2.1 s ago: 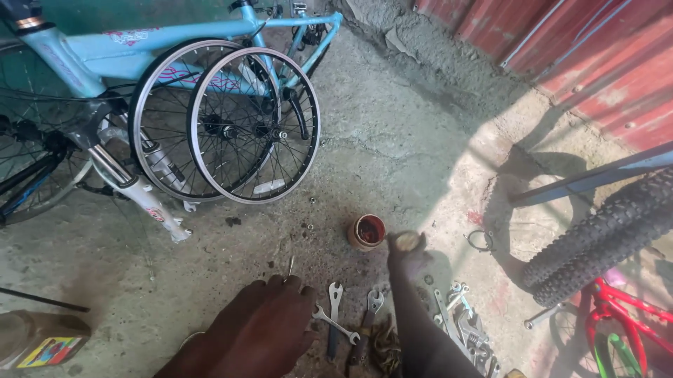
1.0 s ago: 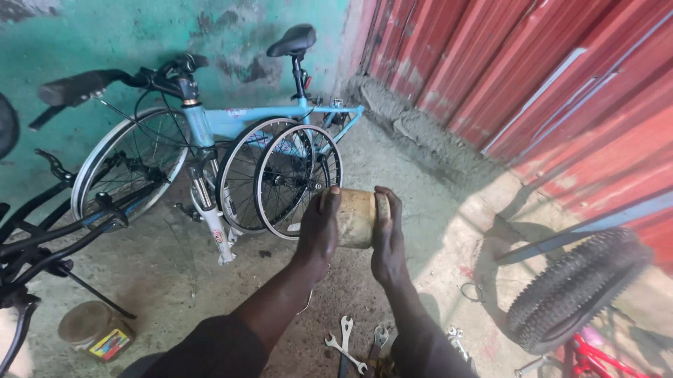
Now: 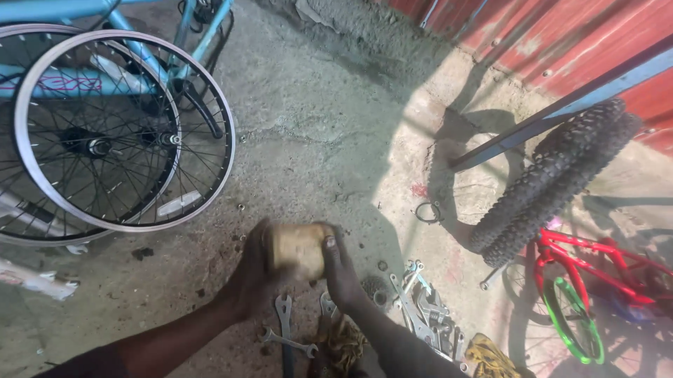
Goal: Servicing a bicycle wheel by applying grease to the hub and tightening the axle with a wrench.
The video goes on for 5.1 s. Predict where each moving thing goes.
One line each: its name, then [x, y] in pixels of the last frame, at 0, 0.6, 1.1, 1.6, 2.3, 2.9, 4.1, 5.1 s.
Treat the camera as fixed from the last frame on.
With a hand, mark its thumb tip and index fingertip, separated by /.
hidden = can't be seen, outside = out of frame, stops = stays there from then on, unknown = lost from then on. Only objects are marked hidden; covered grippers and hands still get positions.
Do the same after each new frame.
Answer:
tan grease jar: [299, 251] [339, 231] [414, 191] stops
bunch of flat wrenches: [293, 336] [293, 336] [293, 336] [310, 291] [307, 294] [293, 265] [260, 196] [255, 246]
small greasy yellow-brown rag: [339, 341] [339, 341] [339, 341] [346, 275] [405, 255] stops
left hand: [292, 271]/[293, 241] [298, 267]/[318, 211] [271, 286]/[276, 263] [298, 297]/[302, 292] [284, 305]/[282, 297] [310, 277]/[306, 283] [245, 191]/[261, 189] [246, 265]/[241, 260]
right hand: [325, 238]/[312, 232] [363, 211]/[360, 218] [396, 229]/[410, 223] [380, 276]/[374, 277] [346, 287]/[362, 287] [301, 309]/[298, 303] [366, 245]/[353, 221] [409, 250]/[415, 239]

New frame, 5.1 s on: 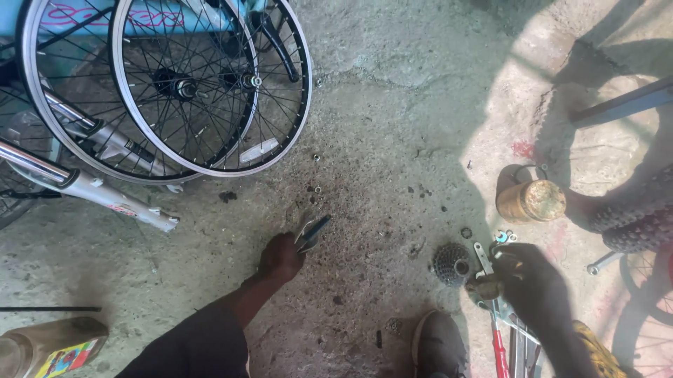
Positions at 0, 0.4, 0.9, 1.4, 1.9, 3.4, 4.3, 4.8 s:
bunch of flat wrenches: [308, 235] [312, 240] [383, 249] [404, 238] [404, 223] stops
small metal bolt fitting: [257, 276] [257, 276] [257, 276] [249, 278] hidden [290, 252] hidden hidden
left hand: [297, 252]/[292, 245] [309, 261]/[302, 262] [370, 291]/[379, 257] [254, 286]/[246, 255] [247, 278]/[254, 262] [297, 251]/[297, 240] [242, 240]/[245, 237] [247, 262]/[249, 261]
right hand: [494, 269]/[502, 255] [377, 287]/[372, 284] [387, 240]/[370, 250] [391, 216]/[400, 215] [302, 206]/[298, 183] [306, 231]/[290, 235] [323, 224]/[312, 228] [341, 226]/[336, 227]

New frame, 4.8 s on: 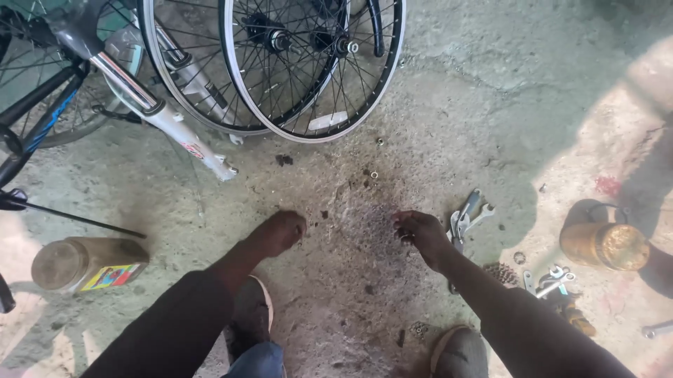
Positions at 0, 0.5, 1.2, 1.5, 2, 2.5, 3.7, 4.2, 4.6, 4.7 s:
left hand: [298, 234]/[301, 234] [292, 239]/[293, 244] [282, 288]/[279, 287] [296, 284]/[295, 279] [319, 245]/[332, 244] [330, 273]/[331, 270] [412, 214]/[416, 212] [422, 234]/[424, 235] [399, 273]/[397, 277] [400, 274]/[398, 277]
right hand: [401, 219]/[394, 219] [404, 219]/[397, 220] [415, 219]/[406, 222] [406, 235]/[397, 236] [410, 242]/[403, 245] [407, 251]/[400, 255] [435, 220]/[419, 227] [502, 223]/[499, 222] [561, 225]/[560, 220] [558, 221]/[567, 212]

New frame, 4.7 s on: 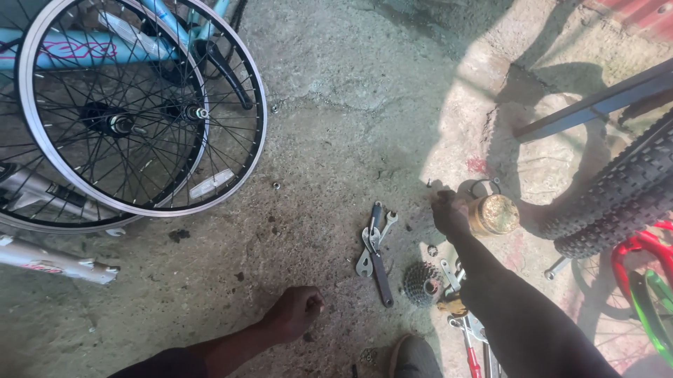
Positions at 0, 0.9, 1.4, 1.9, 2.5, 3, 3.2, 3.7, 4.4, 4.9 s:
bunch of flat wrenches: [375, 249] [387, 254] [386, 254] [375, 237] [392, 223] [459, 254] [441, 277] stops
bicycle freewheel sprocket: [424, 283] [424, 283] [424, 283] [424, 283] [424, 283] [424, 283] [422, 287] [422, 279] [421, 271] [411, 302]
left hand: [319, 309]/[318, 313] [316, 315]/[315, 318] [316, 317]/[314, 321] [312, 320]/[310, 323] [313, 321]/[311, 325] [297, 303]/[297, 306] [286, 293]/[288, 295] [290, 319]/[290, 321] [258, 307]/[258, 302] [50, 248]/[71, 226]
right hand: [436, 206]/[440, 196] [384, 249]/[393, 251] [371, 236]/[392, 246] [371, 247]/[386, 247] [392, 230]/[403, 230] [447, 246]/[473, 254] [424, 289]/[431, 267] [411, 288]/[414, 278] [401, 295]/[398, 295] [407, 166]/[400, 134]

